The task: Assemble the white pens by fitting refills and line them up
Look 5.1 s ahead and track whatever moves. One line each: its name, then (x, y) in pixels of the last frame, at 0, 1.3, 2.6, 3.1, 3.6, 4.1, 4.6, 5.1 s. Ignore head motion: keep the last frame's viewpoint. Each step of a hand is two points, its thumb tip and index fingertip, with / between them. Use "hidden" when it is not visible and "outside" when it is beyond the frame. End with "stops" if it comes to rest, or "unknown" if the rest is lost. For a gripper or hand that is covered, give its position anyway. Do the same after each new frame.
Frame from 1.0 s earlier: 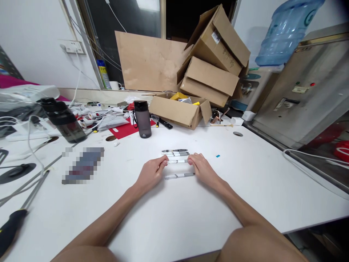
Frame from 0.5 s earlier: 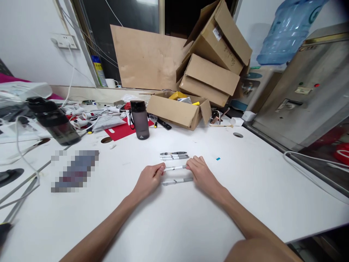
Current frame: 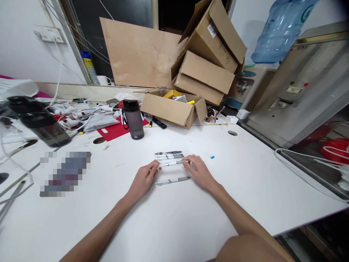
grey pen grip section: (182, 162) (182, 163) (192, 155) (197, 155) hidden hidden hidden hidden
right hand: (184, 163)/(182, 165) (183, 164)/(181, 163) (194, 154)/(191, 154) (198, 154)/(196, 153) (194, 156)/(193, 156) (193, 156)/(189, 159) (187, 157)/(183, 163) (188, 157)/(185, 164)

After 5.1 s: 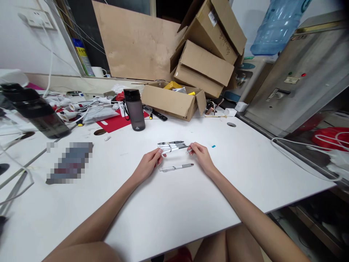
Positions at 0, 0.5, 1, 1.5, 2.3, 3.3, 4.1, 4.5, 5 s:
thin black pen refill: (184, 147) (189, 142) (187, 142) (186, 143) (192, 146) (189, 141) (192, 145) stops
right hand: (191, 143)/(189, 151) (200, 139)/(197, 147) (199, 139)/(196, 146) (196, 140)/(195, 146) (200, 141)/(200, 150) (198, 141)/(195, 146) (201, 141)/(199, 150) stops

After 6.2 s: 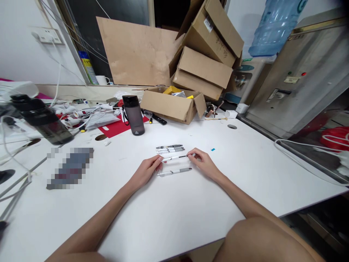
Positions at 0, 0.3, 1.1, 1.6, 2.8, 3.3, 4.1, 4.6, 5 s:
grey pen grip section: hidden hidden (196, 148) (193, 150) (187, 160) stops
right hand: (189, 156)/(187, 157) (189, 156)/(187, 158) (195, 149)/(193, 147) (192, 150)/(191, 149) (186, 157)/(185, 158) (187, 158)/(184, 155) (188, 157)/(184, 156) stops

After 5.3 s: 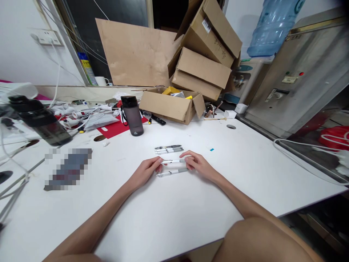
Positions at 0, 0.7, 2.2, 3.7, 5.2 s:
white pen: (173, 162) (173, 162) (166, 155) (191, 148) (193, 147)
grey pen grip section: (184, 160) (184, 160) (159, 167) (183, 154) (186, 153)
left hand: (163, 159)/(160, 171) (163, 159)/(161, 172) (163, 156)/(166, 164) (162, 158)/(163, 168) (162, 159)/(164, 169)
right hand: (185, 158)/(180, 159) (185, 158)/(180, 160) (172, 138)/(169, 143) (203, 134)/(206, 140) (206, 133)/(209, 139)

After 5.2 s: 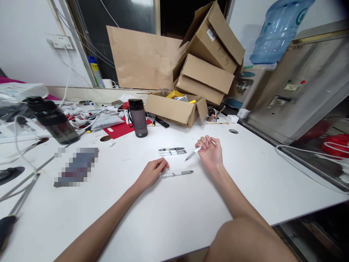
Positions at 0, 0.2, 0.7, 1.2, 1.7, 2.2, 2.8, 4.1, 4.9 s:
white pen: (197, 150) (197, 150) (200, 149) (179, 153) (175, 165) (175, 154) (175, 170) stops
white pen: (173, 153) (173, 153) (173, 153) (173, 153) (173, 153) (173, 153) (173, 153) (173, 153) (173, 160)
grey pen grip section: (190, 156) (190, 156) (192, 157) (190, 156) (188, 155) (186, 154) (186, 168) stops
left hand: (167, 160)/(168, 170) (167, 161)/(168, 170) (167, 161)/(168, 170) (170, 160)/(173, 158) (174, 165)/(174, 167) (163, 155)/(162, 156) (163, 170)/(162, 171) (156, 151)/(159, 151) (165, 161)/(167, 160)
right hand: (210, 137)/(213, 143) (210, 137)/(213, 143) (211, 136)/(212, 139) (183, 157)/(179, 154) (177, 167)/(176, 166) (188, 151)/(185, 152) (186, 168)/(184, 168) (190, 154)/(188, 150) (183, 160)/(183, 167)

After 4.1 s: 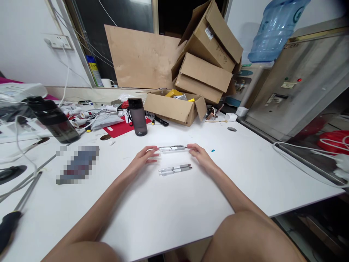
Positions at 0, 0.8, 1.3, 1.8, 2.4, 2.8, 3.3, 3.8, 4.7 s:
white pen: (173, 151) (172, 157) (175, 158) (174, 157) (173, 159) (173, 160) (173, 155) stops
left hand: (156, 149)/(158, 148) (165, 158)/(166, 157) (166, 158)/(169, 163) (166, 159)/(165, 169) (166, 160)/(163, 171) (166, 161)/(163, 171) (164, 154)/(160, 166) (164, 156)/(160, 168) (165, 155)/(167, 164)
right hand: (189, 151)/(187, 147) (182, 157)/(182, 164) (185, 156)/(185, 163) (186, 156)/(184, 162) (186, 157)/(182, 162) (188, 158)/(183, 163) (182, 154)/(181, 158) (181, 156)/(179, 158) (181, 157)/(179, 155)

